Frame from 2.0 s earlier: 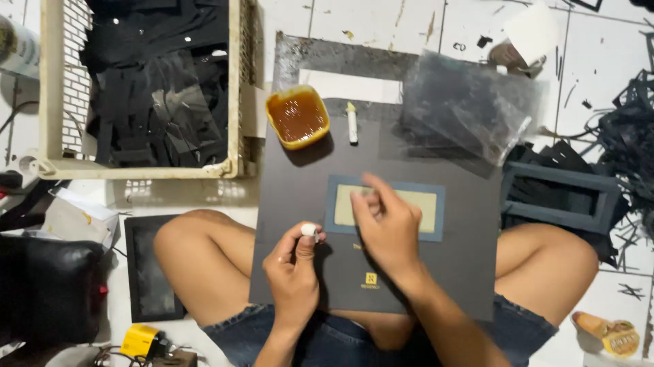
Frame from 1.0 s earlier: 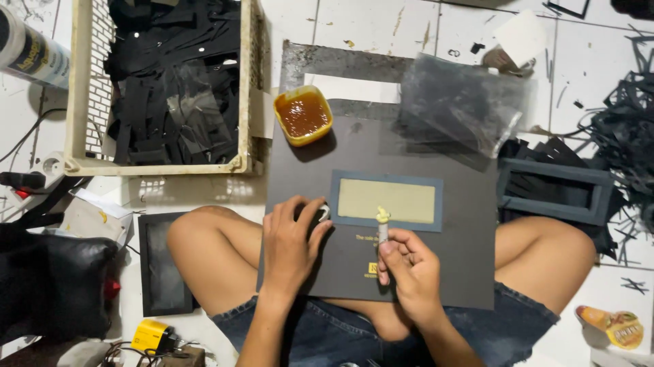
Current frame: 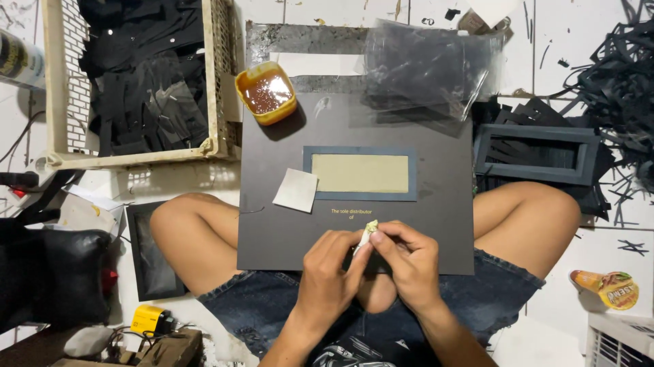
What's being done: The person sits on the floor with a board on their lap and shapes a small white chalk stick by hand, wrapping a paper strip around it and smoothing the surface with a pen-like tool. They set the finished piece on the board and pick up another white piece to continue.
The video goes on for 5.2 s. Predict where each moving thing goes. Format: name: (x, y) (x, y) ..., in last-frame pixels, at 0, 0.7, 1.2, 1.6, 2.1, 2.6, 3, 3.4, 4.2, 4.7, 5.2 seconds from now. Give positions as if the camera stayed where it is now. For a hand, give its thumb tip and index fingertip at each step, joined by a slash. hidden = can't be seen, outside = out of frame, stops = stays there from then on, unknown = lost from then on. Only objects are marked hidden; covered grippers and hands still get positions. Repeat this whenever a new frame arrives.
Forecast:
small white tube: (363, 243) (364, 239) (360, 238) (358, 235) (355, 243) (355, 242) (351, 246) (352, 241) (345, 247) hidden hidden
glue-stained white wad: (371, 226) (372, 234) (369, 233) (368, 232) (371, 244) (364, 242) (361, 246) (361, 242) (353, 244) (357, 241) (376, 244)
left hand: (368, 248)/(366, 237) (364, 249)/(364, 235) (355, 256)/(359, 236) (359, 239)/(355, 234) (352, 245)/(345, 245) (357, 250)/(352, 245) (351, 250)/(347, 249) (353, 254)/(350, 241) (349, 255)/(345, 248) (350, 250)/(350, 244) (377, 260)/(375, 250)
right hand: (377, 240)/(372, 232) (378, 240)/(375, 231) (376, 239)/(369, 235) (380, 237)/(372, 237) (372, 261)/(369, 228) (372, 250)/(372, 239) (372, 253)/(369, 251) (374, 249)/(374, 247) (364, 250)/(364, 239) (373, 245)/(372, 242) (392, 248)/(395, 245)

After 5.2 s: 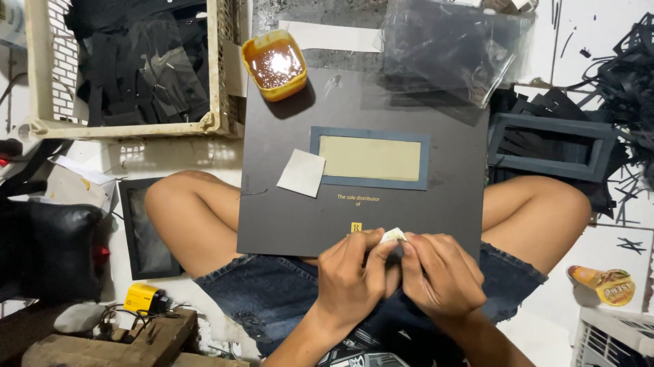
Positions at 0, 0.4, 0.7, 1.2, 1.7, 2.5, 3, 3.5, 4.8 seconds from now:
small white tube: hidden hidden hidden hidden hidden (314, 236) (327, 227) (305, 221) (267, 183)
glue-stained white wad: (393, 236) (390, 233) (398, 231) (377, 238) (369, 261) (391, 233) (383, 225) (381, 184) outside
left hand: (390, 251)/(389, 241) (382, 241)/(376, 233) (374, 239)/(368, 232) (376, 249)/(372, 229) (354, 262)/(364, 258) (321, 236)/(319, 225) (333, 237)/(331, 218) (314, 222)/(313, 209) (278, 187)/(274, 172)
right hand: (407, 239)/(410, 237) (411, 240)/(413, 236) (433, 235)/(405, 220) (384, 246)/(384, 230) (382, 270)/(374, 277) (406, 249)/(392, 226) (392, 239)/(382, 227) (378, 216)/(378, 190) outside/(356, 15)

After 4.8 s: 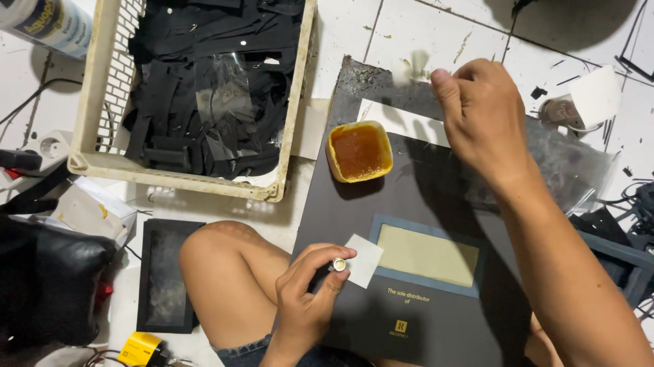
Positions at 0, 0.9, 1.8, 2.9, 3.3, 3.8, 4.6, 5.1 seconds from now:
small white tube: (339, 265) (333, 272) (395, 303) hidden hidden (414, 305) stops
glue-stained white wad: (415, 67) (401, 68) stops
soft white square sheet: (361, 259) (359, 259) (438, 300) (431, 337) (430, 334) (434, 333) stops
left hand: (349, 271)/(348, 255) (328, 276)/(337, 254) (392, 315)/(396, 298) (414, 322)/(422, 314) (420, 323)/(428, 313) (419, 320)/(421, 314) (415, 321)/(419, 311) (414, 333)/(418, 318)
right hand: (436, 73)/(448, 108) (369, 268)/(374, 247) (452, 309)/(446, 290) (439, 318)/(432, 304) (433, 320)/(428, 308) (438, 318)/(437, 303) (446, 326)/(442, 311) (448, 330)/(443, 314)

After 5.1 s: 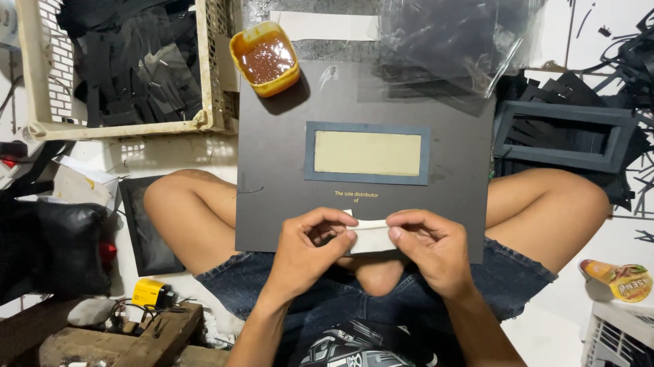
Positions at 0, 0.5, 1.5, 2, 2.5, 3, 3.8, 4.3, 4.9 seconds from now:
small white tube: (347, 214) hidden hidden (346, 212) (337, 223) hidden hidden hidden hidden
soft white square sheet: (371, 236) (369, 229) (366, 226) (372, 227) (364, 223) (358, 227) (333, 223) (335, 222) (396, 232)
left hand: (351, 240)/(355, 226) (350, 227)/(354, 217) (352, 228)/(356, 218) (353, 232)/(357, 224) (355, 233)/(354, 218) (348, 233)/(357, 217) (320, 229)/(327, 226) (316, 231)/(320, 227) (383, 237)/(390, 232)
right hand: (395, 237)/(389, 223) (389, 235)/(387, 222) (386, 230)/(383, 223) (392, 231)/(386, 230) (384, 235)/(385, 231) (375, 235)/(376, 229) (367, 231)/(362, 224) (363, 236)/(360, 222) (412, 242)/(398, 232)

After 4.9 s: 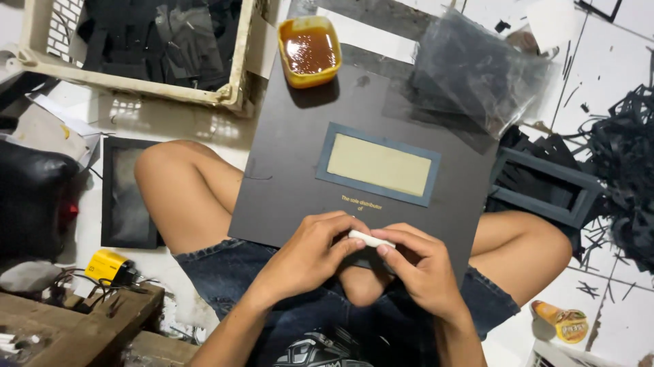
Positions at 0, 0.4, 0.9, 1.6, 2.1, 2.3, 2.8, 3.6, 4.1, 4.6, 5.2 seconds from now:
small white tube: hidden (339, 212) (339, 212) (339, 212) (339, 212) (339, 212) (339, 212) (339, 212) (343, 213) (369, 235) (368, 246)
soft white square sheet: (370, 240) (378, 247) (375, 256) (370, 273) (370, 277) (368, 280) (372, 248) (380, 249) (396, 233) (393, 236) (385, 247)
left hand: (358, 242)/(365, 239) (367, 245)/(377, 244) (370, 252)/(377, 247) (365, 267)/(370, 266) (364, 279)/(380, 264) (362, 281)/(382, 273) (368, 255)/(368, 243) (370, 258)/(378, 240) (351, 231)/(351, 197) (373, 237)/(375, 226) (371, 241)/(379, 231)
right hand: (383, 251)/(371, 239) (389, 259)/(382, 249) (382, 272)/(379, 266) (374, 287)/(381, 256) (370, 287)/(392, 246) (369, 286)/(398, 248) (372, 264)/(374, 241) (376, 268)/(379, 239) (397, 236)/(392, 232) (394, 236)/(386, 239) (375, 247)/(376, 248)

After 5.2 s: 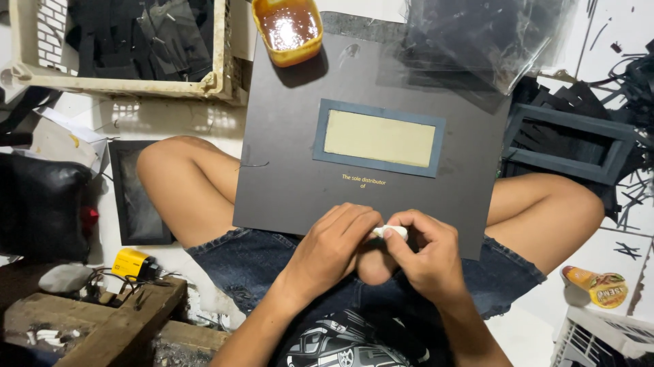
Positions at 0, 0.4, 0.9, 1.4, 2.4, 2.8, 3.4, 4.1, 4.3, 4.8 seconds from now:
small white tube: (374, 232) (371, 228) hidden hidden (233, 256) (150, 324) outside (121, 325) (176, 268) (358, 207)
soft white square sheet: (393, 232) (387, 229) (385, 236) (379, 245) (269, 234) (179, 287) (96, 355) (140, 302) (195, 249) (382, 208)
thin black pen-like tool: hidden hidden hidden hidden hidden hidden hidden outside (116, 360) (417, 200)
left hand: (377, 227)/(386, 217) (373, 228)/(380, 217) (367, 243)/(373, 232) (364, 253)/(372, 235) (252, 246)/(252, 239) (171, 308)/(168, 295) (87, 366)/(99, 347) (140, 307)/(143, 296) (206, 265)/(198, 249) (380, 209)/(377, 203)
right hand: (383, 233)/(384, 234) (381, 229)/(377, 229) (381, 239)/(378, 231) (374, 255)/(375, 244) (282, 241)/(275, 229) (207, 283)/(198, 271) outside outside (175, 345)/(154, 338) (407, 228)/(401, 207)

